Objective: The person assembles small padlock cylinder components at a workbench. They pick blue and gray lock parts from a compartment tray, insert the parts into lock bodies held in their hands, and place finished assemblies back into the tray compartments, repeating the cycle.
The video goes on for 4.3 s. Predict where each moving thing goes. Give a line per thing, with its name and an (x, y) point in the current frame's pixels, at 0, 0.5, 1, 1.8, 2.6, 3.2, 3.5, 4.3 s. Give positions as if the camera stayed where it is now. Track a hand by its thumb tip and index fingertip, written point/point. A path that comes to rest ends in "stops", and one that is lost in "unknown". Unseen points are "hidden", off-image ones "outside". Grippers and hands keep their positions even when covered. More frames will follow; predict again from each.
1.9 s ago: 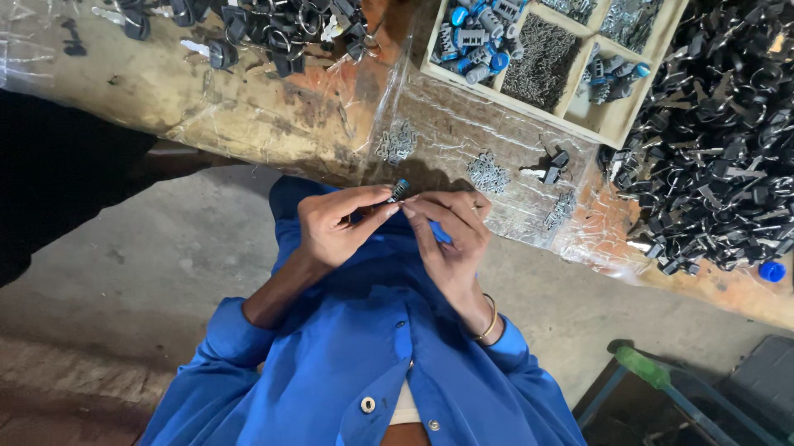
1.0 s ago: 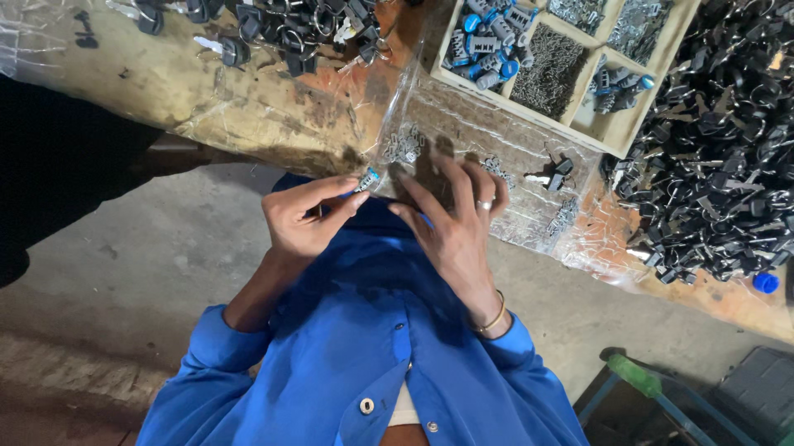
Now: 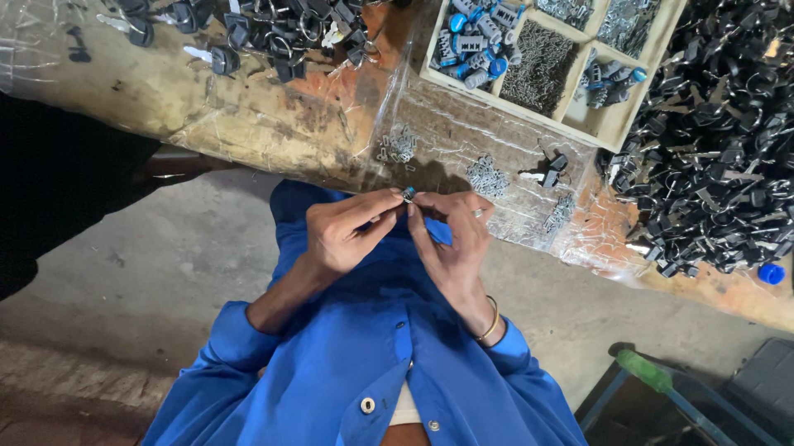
gray lock cylinder with blue cap: (407, 196) (467, 210) (650, 218) (766, 230) hidden hidden hidden hidden
black-headed keys on a ring: (550, 170) (550, 170) (755, 207) (750, 241) hidden hidden hidden hidden
black-headed keys on a ring: hidden hidden hidden hidden hidden outside outside (599, 180)
left hand: (394, 210)/(395, 193) (454, 222)/(461, 209) (643, 223)/(655, 207) (749, 238)/(770, 225) outside outside outside outside
right hand: (411, 211)/(423, 201) (462, 218)/(471, 198) (771, 210)/outside (774, 243)/outside outside outside outside outside

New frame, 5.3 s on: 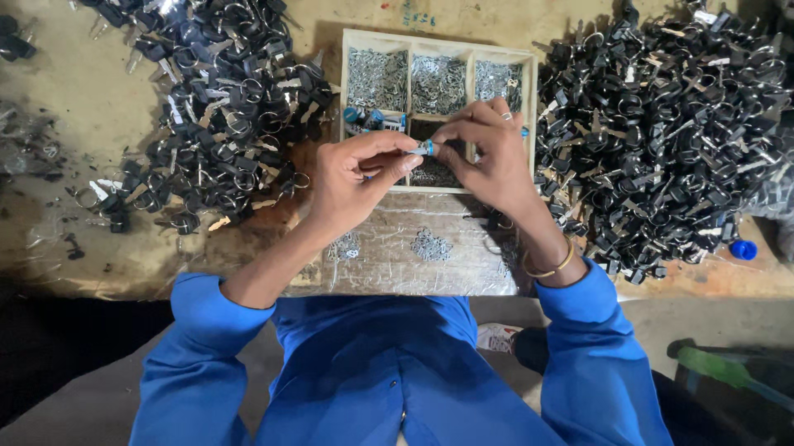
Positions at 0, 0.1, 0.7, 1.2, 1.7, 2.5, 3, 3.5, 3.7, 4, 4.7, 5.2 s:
gray lock cylinder with blue cap: (421, 149) (412, 136) (404, 132) (377, 134) (338, 125) (344, 142) (335, 134) (334, 151) stops
left hand: (413, 164)/(415, 142) (406, 150)/(406, 127) (398, 142)/(397, 122) (376, 146)/(373, 130) (338, 134)/(335, 120) (339, 153)/(338, 137) (331, 146)/(329, 130) (336, 160)/(333, 145) stops
right hand: (437, 153)/(440, 141) (433, 144)/(433, 133) (423, 125)/(421, 120) (390, 133)/(388, 126) (350, 127)/(346, 118) (358, 135)/(358, 129) (355, 120)/(364, 117) (342, 154)/(339, 145) (344, 151)/(341, 143) (346, 154)/(339, 145) (358, 140)/(360, 135) (346, 147)/(350, 140)

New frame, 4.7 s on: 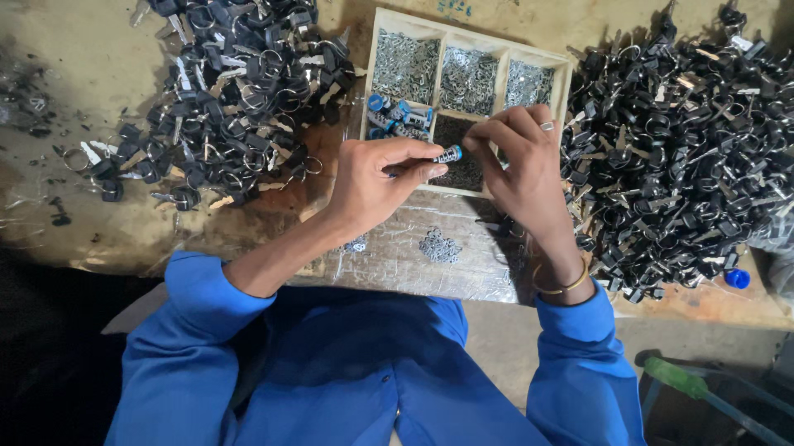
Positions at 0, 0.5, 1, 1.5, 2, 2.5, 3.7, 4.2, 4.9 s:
right hand: (468, 146)/(474, 139) (463, 155)/(472, 147) (459, 163)/(463, 152) (460, 160)/(462, 149) (465, 158)/(467, 148) (458, 169)/(457, 157) (459, 167)/(464, 157) (459, 169)/(451, 157) (461, 162)/(463, 151)

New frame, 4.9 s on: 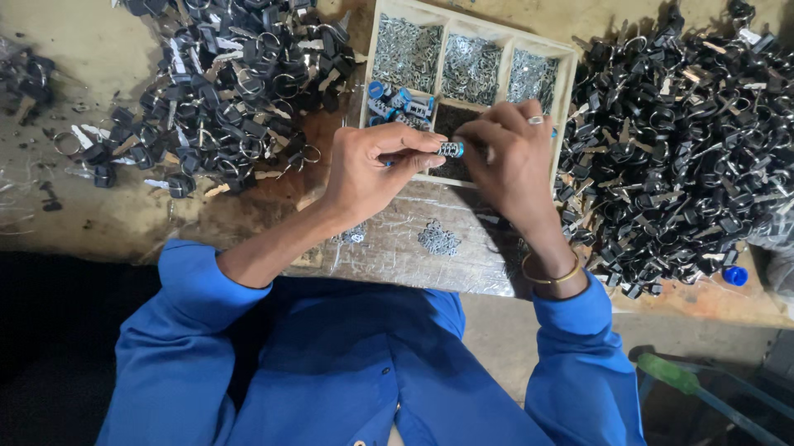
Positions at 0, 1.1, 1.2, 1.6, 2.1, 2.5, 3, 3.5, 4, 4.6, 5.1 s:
gray lock cylinder with blue cap: (449, 149) (447, 152) (444, 153) (436, 160) (426, 169) (421, 186) (362, 288) (358, 292) (324, 296) (361, 294) (367, 289)
left hand: (433, 156)/(436, 144) (432, 161)/(433, 149) (429, 161)/(429, 148) (421, 168)/(417, 154) (414, 176)/(409, 162) (409, 194)/(406, 180) (354, 302)/(352, 284) (349, 306)/(348, 293) (315, 309)/(312, 293) (353, 308)/(350, 294) (358, 305)/(355, 289)
right hand: (461, 147)/(463, 135) (476, 148)/(477, 133) (489, 174)/(491, 162) (492, 258)/(488, 239) (357, 316)/(350, 293) (400, 282)/(402, 279) (385, 290)/(393, 272) (365, 304)/(371, 288) (350, 298)/(359, 282) (392, 303)/(390, 295) (373, 301)/(381, 288)

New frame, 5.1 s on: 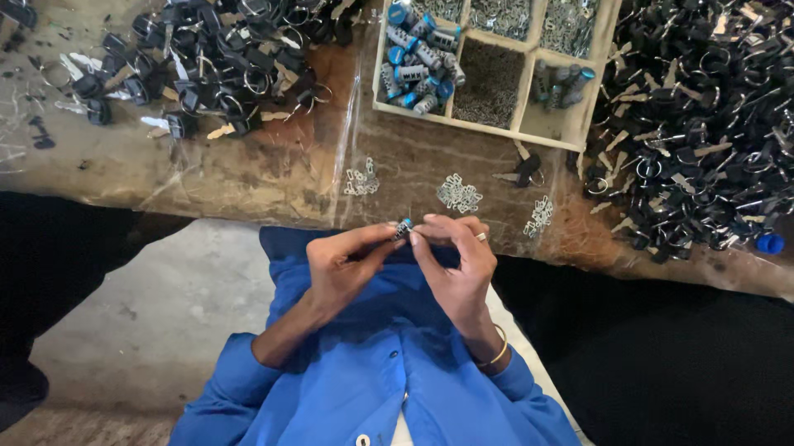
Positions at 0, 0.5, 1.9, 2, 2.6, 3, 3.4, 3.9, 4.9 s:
gray lock cylinder with blue cap: (403, 228) (412, 249) (410, 237) (412, 236) (397, 236) (396, 238) (399, 236) (365, 236) (395, 238)
left hand: (393, 245)/(391, 227) (401, 259)/(401, 249) (398, 250)/(398, 234) (397, 252)/(398, 238) (388, 251)/(386, 235) (390, 254)/(385, 236) (389, 248)/(387, 232) (356, 250)/(352, 237) (390, 253)/(386, 234)
right hand: (415, 235)/(427, 218) (497, 235)/(502, 223) (419, 245)/(434, 237) (416, 246)/(426, 243) (427, 255)/(450, 218) (437, 260)/(436, 255) (409, 247)/(412, 233) (373, 246)/(383, 220) (410, 253)/(416, 245)

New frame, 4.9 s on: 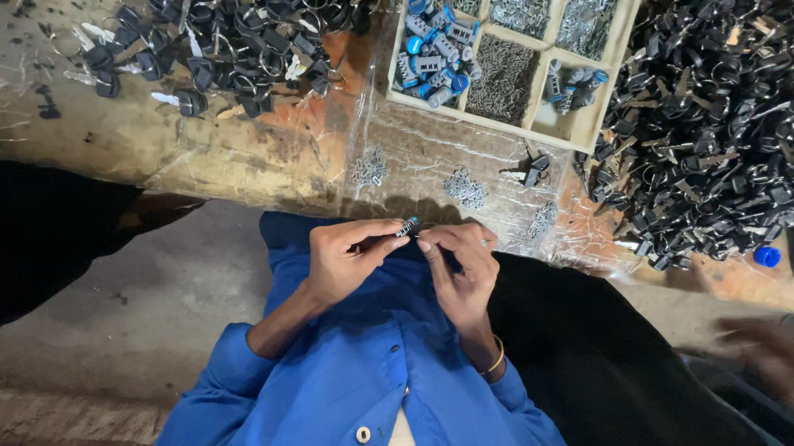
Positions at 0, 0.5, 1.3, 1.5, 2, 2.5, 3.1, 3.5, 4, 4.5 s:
gray lock cylinder with blue cap: (406, 227) (409, 233) (414, 228) (415, 229) (419, 232) (409, 250) (417, 247) (406, 243) (417, 234) (409, 249)
black-headed keys on a ring: (532, 168) (532, 168) (532, 168) (532, 168) (532, 168) (532, 168) (532, 168) (554, 162) (491, 238) (429, 251)
left hand: (399, 242)/(396, 223) (397, 248)/(400, 237) (408, 240)/(403, 222) (409, 241)/(403, 224) (403, 246)/(408, 235) (403, 258)/(404, 241) (411, 254)/(404, 247) (401, 245)/(366, 249) (408, 237)/(375, 238) (398, 252)/(359, 246)
right hand: (421, 242)/(428, 234) (413, 251)/(417, 242) (470, 261)/(475, 255) (437, 255)/(441, 248) (413, 251)/(433, 236) (416, 265)/(420, 244) (425, 262)/(425, 239) (545, 180)/(562, 162) (482, 246)/(490, 232) (436, 270)/(424, 260)

